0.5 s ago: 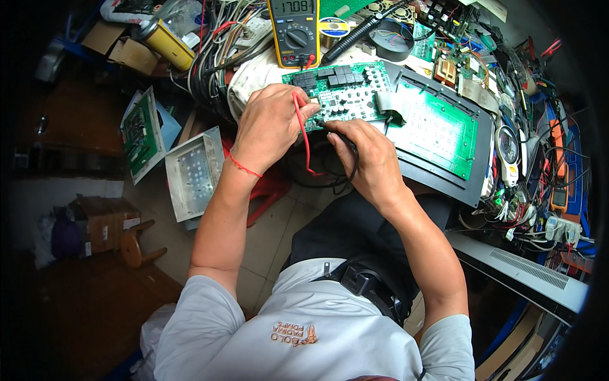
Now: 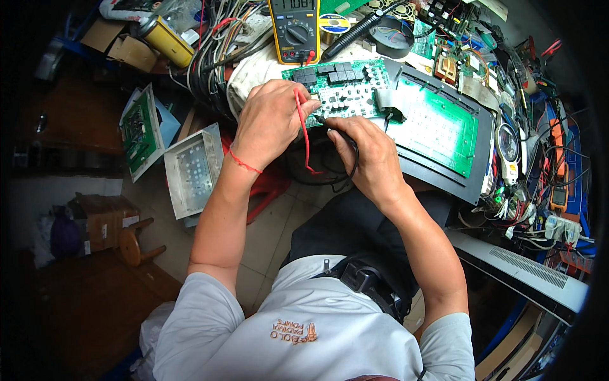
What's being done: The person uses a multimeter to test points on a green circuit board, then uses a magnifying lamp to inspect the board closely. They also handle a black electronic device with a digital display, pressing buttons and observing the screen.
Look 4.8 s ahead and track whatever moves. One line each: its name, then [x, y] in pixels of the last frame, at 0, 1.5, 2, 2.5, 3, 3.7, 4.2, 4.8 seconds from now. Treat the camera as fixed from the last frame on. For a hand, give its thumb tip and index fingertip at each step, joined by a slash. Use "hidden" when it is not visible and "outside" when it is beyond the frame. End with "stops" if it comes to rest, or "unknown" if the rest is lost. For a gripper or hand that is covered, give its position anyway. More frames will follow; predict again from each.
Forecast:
red multimeter test probe: [300, 96] [266, 103] [263, 89] [265, 88] [265, 87] [266, 90] [269, 91] [269, 95]
black multimeter test probe: [337, 131] [326, 131] [327, 130] [328, 130] [328, 131] [328, 131] [324, 130] [323, 136]
left hand: [316, 105]/[303, 104] [281, 94]/[282, 93] [269, 79]/[276, 74] [270, 78]/[282, 76] [271, 77]/[281, 72] [274, 81]/[282, 78] [279, 83]/[283, 80] [283, 88]/[280, 79]
right hand: [333, 135]/[332, 122] [321, 139]/[321, 125] [322, 139]/[323, 123] [323, 139]/[325, 124] [323, 140]/[324, 124] [323, 140]/[324, 125] [318, 138]/[319, 123] [318, 139]/[317, 125]

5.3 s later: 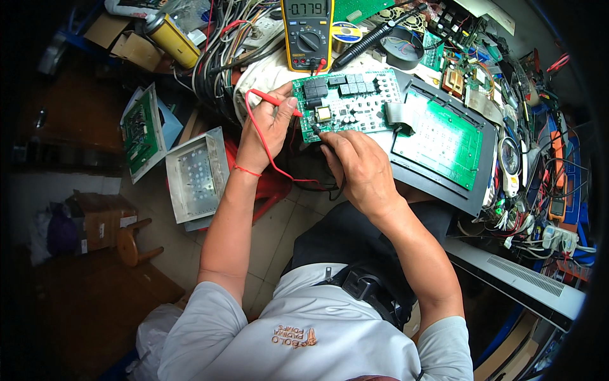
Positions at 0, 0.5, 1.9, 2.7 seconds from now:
red multimeter test probe: [279, 103] [279, 103] [265, 107] hidden
black multimeter test probe: [330, 146] [330, 145] [344, 166] [405, 201]
left hand: [292, 98]/[291, 92] [294, 97]/[292, 91] [274, 98]/[277, 93] [376, 214]/[381, 194]
right hand: [325, 152]/[325, 137] [329, 150]/[326, 135] [341, 174]/[340, 160] [382, 225]/[377, 215]

